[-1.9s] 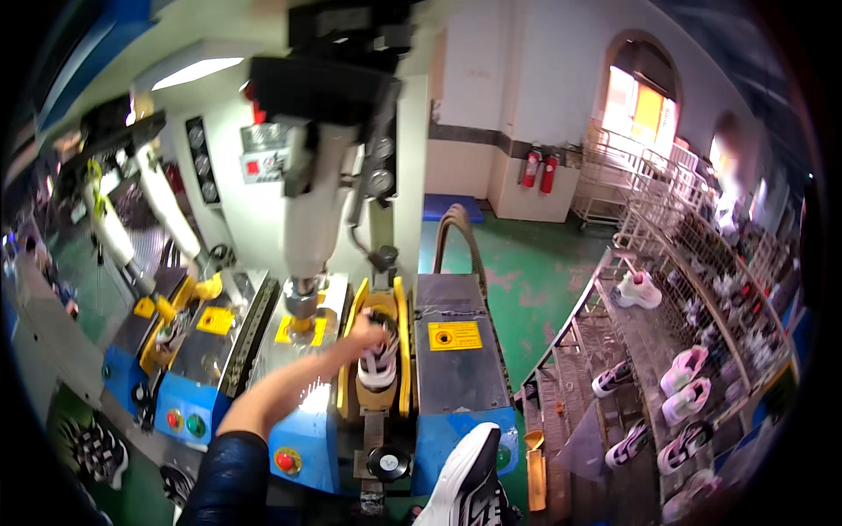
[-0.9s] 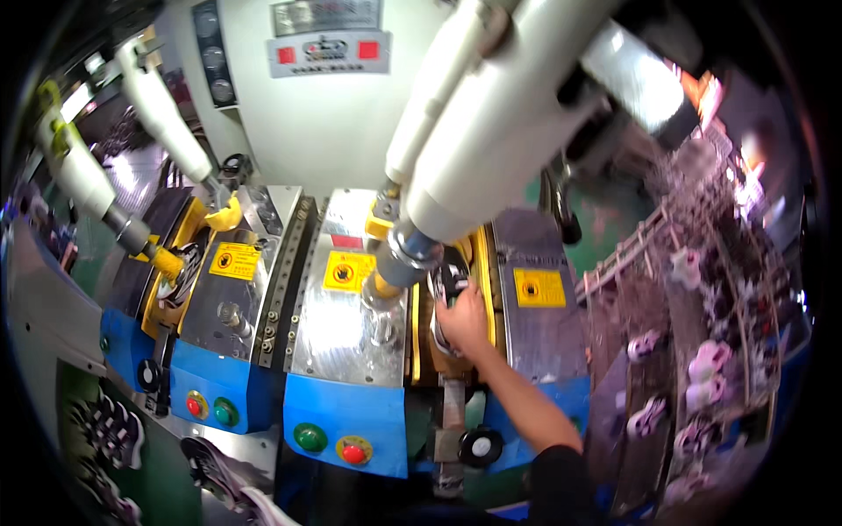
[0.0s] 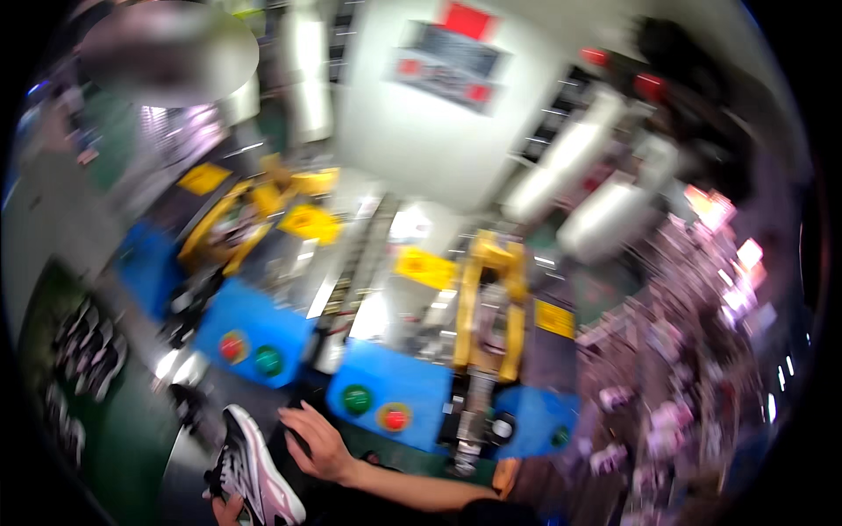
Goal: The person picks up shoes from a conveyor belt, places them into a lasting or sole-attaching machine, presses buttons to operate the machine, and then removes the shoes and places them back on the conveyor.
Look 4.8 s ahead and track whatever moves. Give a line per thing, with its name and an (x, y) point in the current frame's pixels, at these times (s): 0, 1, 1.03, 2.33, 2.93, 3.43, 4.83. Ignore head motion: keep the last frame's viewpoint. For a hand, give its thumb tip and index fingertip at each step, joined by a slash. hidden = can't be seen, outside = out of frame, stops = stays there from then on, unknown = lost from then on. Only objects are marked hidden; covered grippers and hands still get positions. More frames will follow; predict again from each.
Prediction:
black and pink sneaker with white sole: (253, 471) (180, 446) stops
black and pink sneaker with white sole: (234, 226) (234, 226) (234, 226) (234, 226) (274, 213) (122, 297) (179, 493)
black and pink sneaker with white sole: (108, 364) (108, 364) (108, 364) (209, 455) (228, 321) (250, 199) (167, 248)
left hand: (238, 494)/(235, 480) (133, 478)/(119, 475) (134, 476)/(120, 473) (196, 407)/(192, 389) (269, 215)/(269, 208) (111, 338)/(120, 333) outside/(179, 477)
right hand: (291, 436)/(286, 418) (107, 378)/(91, 345) (114, 372)/(100, 342) (248, 482)/(261, 491) (263, 407)/(285, 394) (289, 211)/(305, 211) (232, 489)/(230, 460)

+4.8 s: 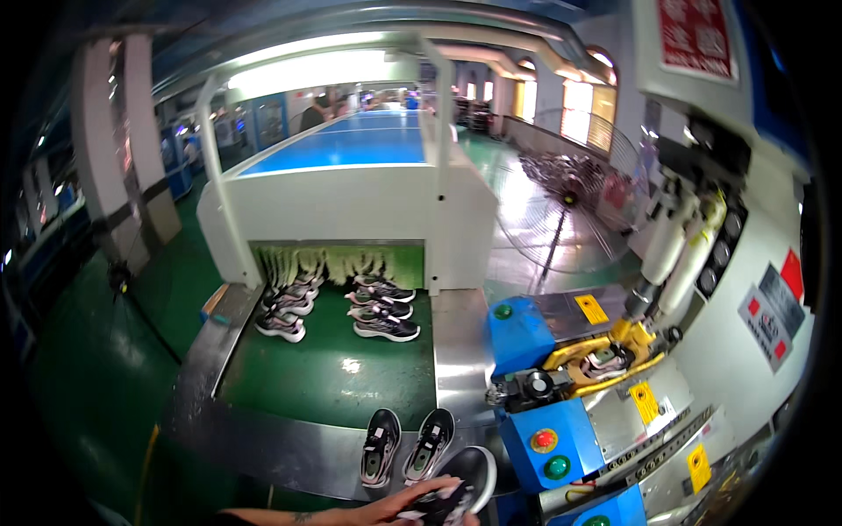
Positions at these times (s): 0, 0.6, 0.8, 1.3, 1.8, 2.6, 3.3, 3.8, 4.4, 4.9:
black and pink sneaker with white sole: (380, 450) (377, 444) (358, 465) outside hidden hidden hidden hidden hidden hidden
black and pink sneaker with white sole: (447, 493) (246, 386) (259, 362) outside hidden hidden hidden hidden hidden hidden
black and pink sneaker with white sole: (280, 326) (280, 326) (280, 326) (280, 326) (280, 326) (280, 326) (291, 375) (360, 390) hidden hidden
left hand: outside/(440, 481) (262, 386)/(272, 387) (279, 364)/(291, 368) outside unknown
right hand: (436, 507)/(446, 489) (376, 459)/(403, 455) (370, 472)/(390, 480) unknown

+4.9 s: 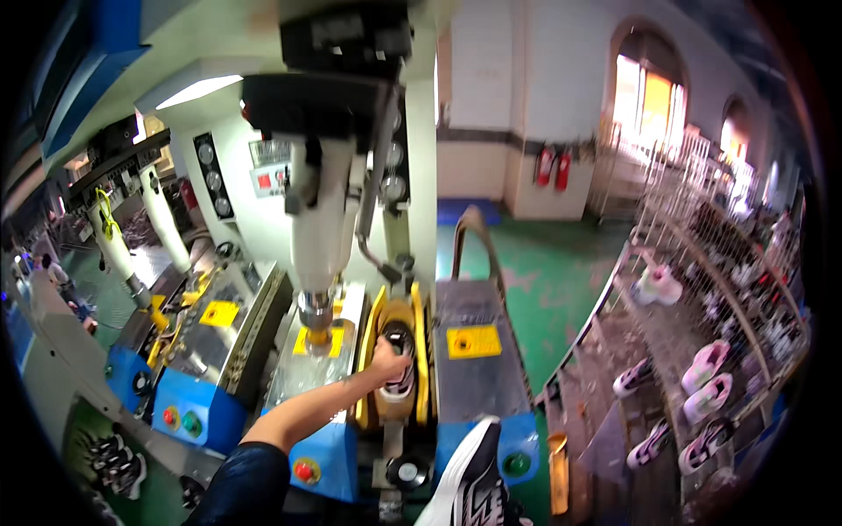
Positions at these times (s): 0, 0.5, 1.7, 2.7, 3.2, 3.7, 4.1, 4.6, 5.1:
black and pink sneaker with white sole: (397, 358) (249, 476) (236, 510) (172, 524) (172, 524) (172, 524) (172, 524) hidden hidden
black and pink sneaker with white sole: hidden hidden hidden hidden hidden (183, 330) (183, 330) (198, 326) (124, 364)
black and pink sneaker with white sole: (471, 480) (418, 379) (391, 359) hidden hidden hidden hidden hidden hidden
black and pink sneaker with white sole: (129, 476) (129, 476) (129, 476) (129, 476) (130, 483) hidden (159, 480) (165, 407) (174, 338)
left hand: (403, 352)/(382, 333) (261, 517)/(262, 488) (217, 525)/(229, 524) outside unknown
right hand: outside/(490, 512) (439, 363)/(438, 367) (255, 442)/(253, 421) (144, 496)/(134, 478) (139, 483)/(133, 469) unknown

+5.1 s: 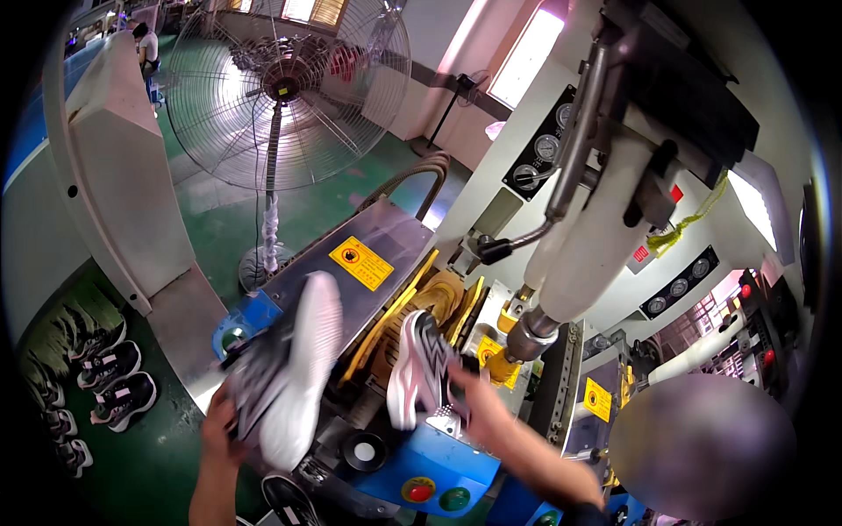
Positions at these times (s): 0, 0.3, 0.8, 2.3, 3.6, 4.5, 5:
black and pink sneaker with white sole: (283, 375) (194, 455) (245, 468) hidden hidden hidden hidden
black and pink sneaker with white sole: (424, 370) (422, 326) (409, 340) stops
left hand: (233, 406)/(246, 375) (185, 499)/(178, 485) (213, 513)/(224, 481) unknown
right hand: (456, 371)/(445, 369) (415, 321)/(442, 318) (412, 430)/(439, 394) outside unknown

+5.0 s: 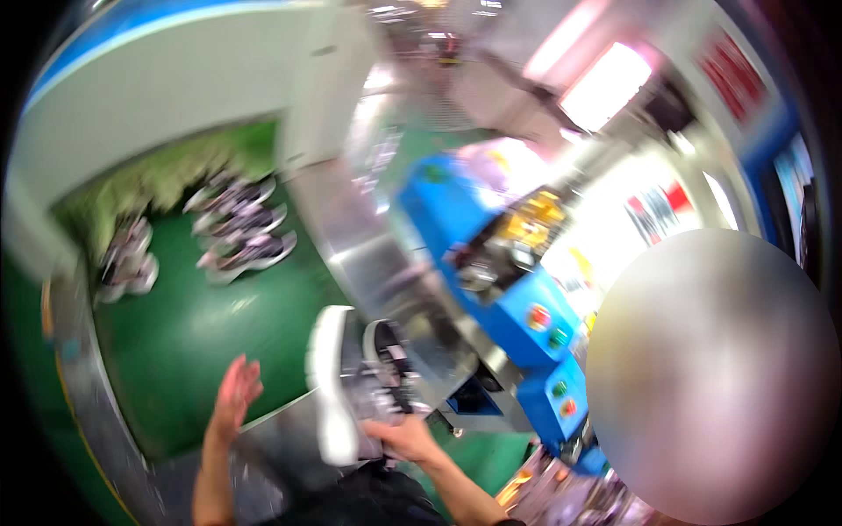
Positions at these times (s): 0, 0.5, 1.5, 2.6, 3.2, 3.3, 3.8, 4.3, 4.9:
black and pink sneaker with white sole: hidden (631, 367) (632, 380) (515, 407) (504, 421) (478, 431) (385, 371) (367, 355) (367, 355)
black and pink sneaker with white sole: (349, 385) (486, 420) (605, 426) (619, 360) (621, 368) (621, 368) hidden hidden hidden
black and pink sneaker with white sole: (249, 256) (249, 256) (249, 256) (249, 256) (249, 256) (249, 256) (249, 256) (286, 257) (328, 377)
left hand: (234, 388)/(233, 357) (494, 446)/(480, 416) (616, 384)/(603, 367) (476, 418)/(469, 420) (464, 456)/(443, 443) (447, 465)/(413, 448) (391, 386)/(356, 368) (207, 367)/(192, 354) (282, 326)/(313, 345)
right hand: (367, 420)/(371, 426) (515, 452)/(510, 433) (621, 437)/(616, 433) (611, 362)/(623, 356) (512, 414)/(517, 400) (492, 433)/(492, 420) (490, 375)/(486, 371) (296, 261)/(281, 229) (381, 375)/(339, 332)

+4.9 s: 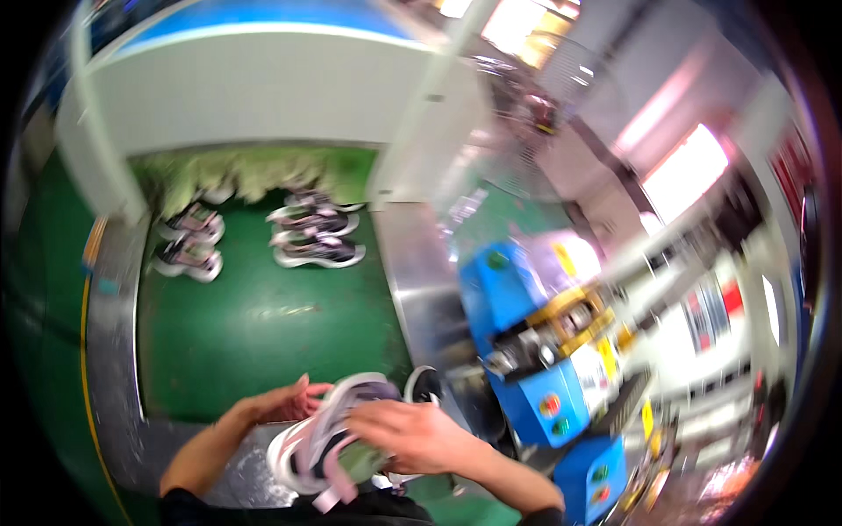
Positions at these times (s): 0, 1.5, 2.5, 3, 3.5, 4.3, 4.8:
black and pink sneaker with white sole: (378, 420) (378, 420) (378, 420) (378, 420) (378, 420) outside hidden
black and pink sneaker with white sole: (572, 320) (516, 308) (420, 356) (482, 446) (378, 506) outside hidden
black and pink sneaker with white sole: (331, 437) (569, 361) (574, 311) (574, 311) (574, 311) hidden hidden
left hand: (303, 378)/(330, 395) (506, 290)/(499, 281) (387, 380)/(392, 368) (476, 497)/(465, 463) (346, 474)/(360, 460) outside unknown
right hand: (378, 464)/(351, 422) (588, 372)/(581, 374) (565, 362)/(589, 341) (502, 483)/(493, 450) (406, 471)/(416, 454) outside unknown

